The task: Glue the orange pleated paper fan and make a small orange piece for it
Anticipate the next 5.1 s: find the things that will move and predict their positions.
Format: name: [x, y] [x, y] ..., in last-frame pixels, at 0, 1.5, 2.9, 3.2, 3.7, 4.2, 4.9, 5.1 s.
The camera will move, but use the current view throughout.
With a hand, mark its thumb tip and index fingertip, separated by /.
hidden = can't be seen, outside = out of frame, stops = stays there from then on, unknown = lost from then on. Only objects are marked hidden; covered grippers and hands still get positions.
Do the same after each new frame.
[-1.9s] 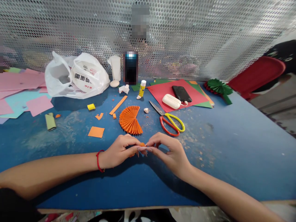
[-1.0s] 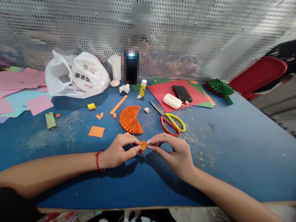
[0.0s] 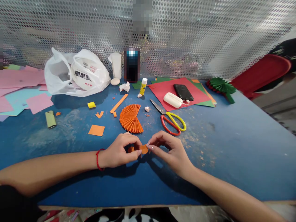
small folded orange paper piece: [144, 149] [142, 147] [144, 145] [144, 144] stops
left hand: [142, 152]/[140, 155] [141, 151]/[139, 153] [144, 148]/[144, 146] stops
right hand: [148, 146]/[150, 146] [149, 147]/[151, 146] [155, 144]/[148, 148] [155, 143]/[147, 146] [150, 145]/[149, 145] [148, 143]/[149, 143] [145, 142]/[150, 141] [144, 143]/[150, 141]

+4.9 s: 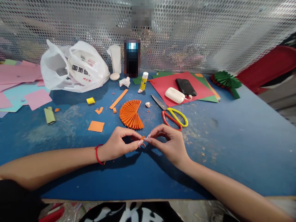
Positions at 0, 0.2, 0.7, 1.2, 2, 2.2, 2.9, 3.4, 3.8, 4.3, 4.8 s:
small folded orange paper piece: [143, 139] [143, 139] hidden hidden hidden [160, 127] stops
small folded orange paper piece: [132, 149] [132, 149] [132, 149] [132, 149] [132, 149] [132, 149] [132, 149] [133, 146] [141, 145] [140, 156] [142, 145]
left hand: [142, 143]/[144, 143] [141, 142]/[143, 143] [145, 156]/[144, 159] [145, 155]/[145, 158] [134, 131]/[138, 135] [134, 133]/[138, 136] [136, 138]/[138, 143] [137, 135]/[137, 142] [137, 134]/[134, 138] [137, 138]/[135, 141] [143, 145]/[140, 149]
right hand: [145, 138]/[151, 137] [144, 139]/[150, 137] [145, 151]/[150, 158] [146, 151]/[150, 156] [156, 129]/[161, 138] [165, 125]/[162, 126] [138, 149]/[138, 148] [137, 146]/[134, 146] [144, 137]/[142, 139] [144, 154]/[143, 151] [146, 142]/[148, 143]

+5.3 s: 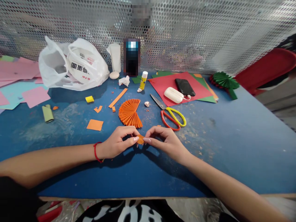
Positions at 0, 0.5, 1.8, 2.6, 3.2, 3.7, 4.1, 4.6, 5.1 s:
left hand: [139, 138]/[139, 144] [141, 143]/[138, 147] [139, 141]/[135, 148] [141, 140]/[137, 143] [140, 141]/[141, 142] [139, 140]/[141, 140] stops
right hand: [143, 140]/[145, 141] [143, 138]/[145, 142] [146, 139]/[146, 140] [150, 138]/[144, 140] [149, 137]/[142, 137] [147, 140]/[144, 138] [146, 138]/[143, 138] [146, 137]/[145, 138] [148, 135]/[148, 136]

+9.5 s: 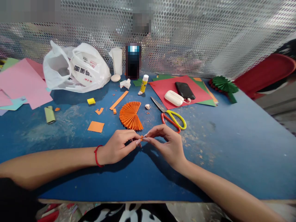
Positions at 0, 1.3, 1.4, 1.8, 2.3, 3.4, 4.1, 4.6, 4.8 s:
small folded orange paper piece: [142, 139] hidden hidden hidden hidden hidden hidden [147, 125] hidden
left hand: [140, 141]/[142, 144] [144, 151]/[142, 159] [144, 151]/[141, 160] [147, 166]/[137, 163] [147, 173]/[131, 175] [144, 163]/[137, 163] [146, 157]/[136, 159] [136, 127]/[139, 115] [137, 135]/[141, 119]
right hand: [144, 138]/[149, 135] [144, 147]/[149, 157] [144, 148]/[149, 157] [140, 155]/[146, 165] [139, 168]/[146, 177] [140, 153]/[147, 170] [141, 151]/[144, 159] [150, 125]/[150, 130] [147, 127]/[148, 131]

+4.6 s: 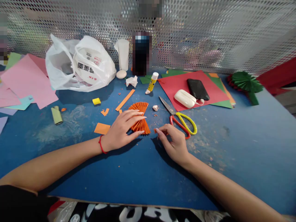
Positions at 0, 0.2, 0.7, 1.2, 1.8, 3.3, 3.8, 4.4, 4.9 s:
small folded orange paper piece: [155, 131] hidden hidden hidden hidden [151, 139] [150, 139] [148, 124] [148, 124]
left hand: [143, 133]/[146, 119] [143, 139]/[148, 123] [142, 139]/[148, 128] [142, 140]/[148, 131] [142, 140]/[147, 132] [140, 140]/[147, 133] stops
right hand: [158, 131]/[158, 136] [154, 132]/[155, 136] [153, 135]/[154, 140] [154, 136]/[155, 141] [151, 138]/[154, 143] [155, 138]/[152, 140] [155, 137]/[151, 139] [161, 131]/[157, 126] [171, 131]/[170, 131]

